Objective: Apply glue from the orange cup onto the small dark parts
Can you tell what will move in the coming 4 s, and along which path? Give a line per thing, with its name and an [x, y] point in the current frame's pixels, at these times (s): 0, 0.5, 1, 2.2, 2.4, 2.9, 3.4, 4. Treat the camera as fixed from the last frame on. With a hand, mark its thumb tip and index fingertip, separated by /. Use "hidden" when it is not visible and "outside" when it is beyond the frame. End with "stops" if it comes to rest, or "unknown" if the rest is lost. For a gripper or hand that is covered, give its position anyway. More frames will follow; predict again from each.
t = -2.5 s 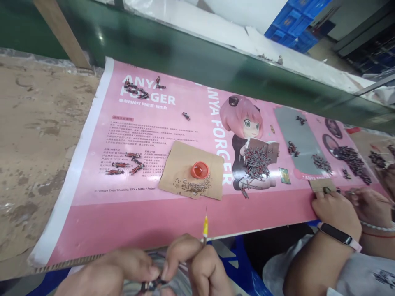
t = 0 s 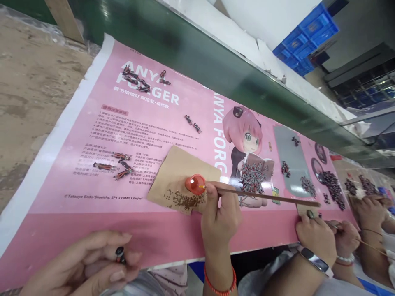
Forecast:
wooden glue applicator with yellow tip: [259, 196] [243, 252] [171, 288] [160, 285] [158, 283] [199, 262] [240, 252] [178, 275]
small dark toy figure: hidden hidden [128, 246] [127, 246] [128, 245] [132, 245] [135, 241] [137, 236]
right hand: [212, 186]/[202, 189] [223, 230]/[224, 236] [161, 271]/outside [149, 256]/outside [148, 255]/[145, 294] [189, 245]/[180, 264] [201, 211]/[198, 226] [167, 247]/[159, 278]

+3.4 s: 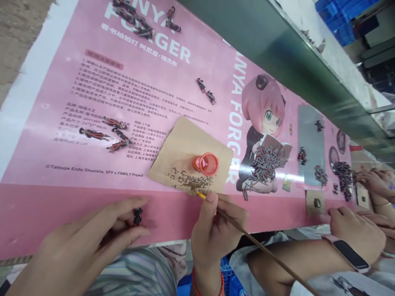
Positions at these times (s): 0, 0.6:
wooden glue applicator with yellow tip: [256, 243] [181, 263]
right hand: [209, 194]/[204, 209] [169, 232]/[159, 261]

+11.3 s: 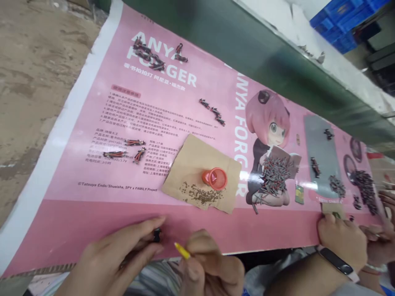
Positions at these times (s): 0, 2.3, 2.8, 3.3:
wooden glue applicator with yellow tip: [204, 274] [329, 220] [307, 271] [213, 281]
right hand: [203, 254]/[193, 271] [234, 172]/[228, 191] [231, 210]/[219, 221] [185, 253]/[173, 259]

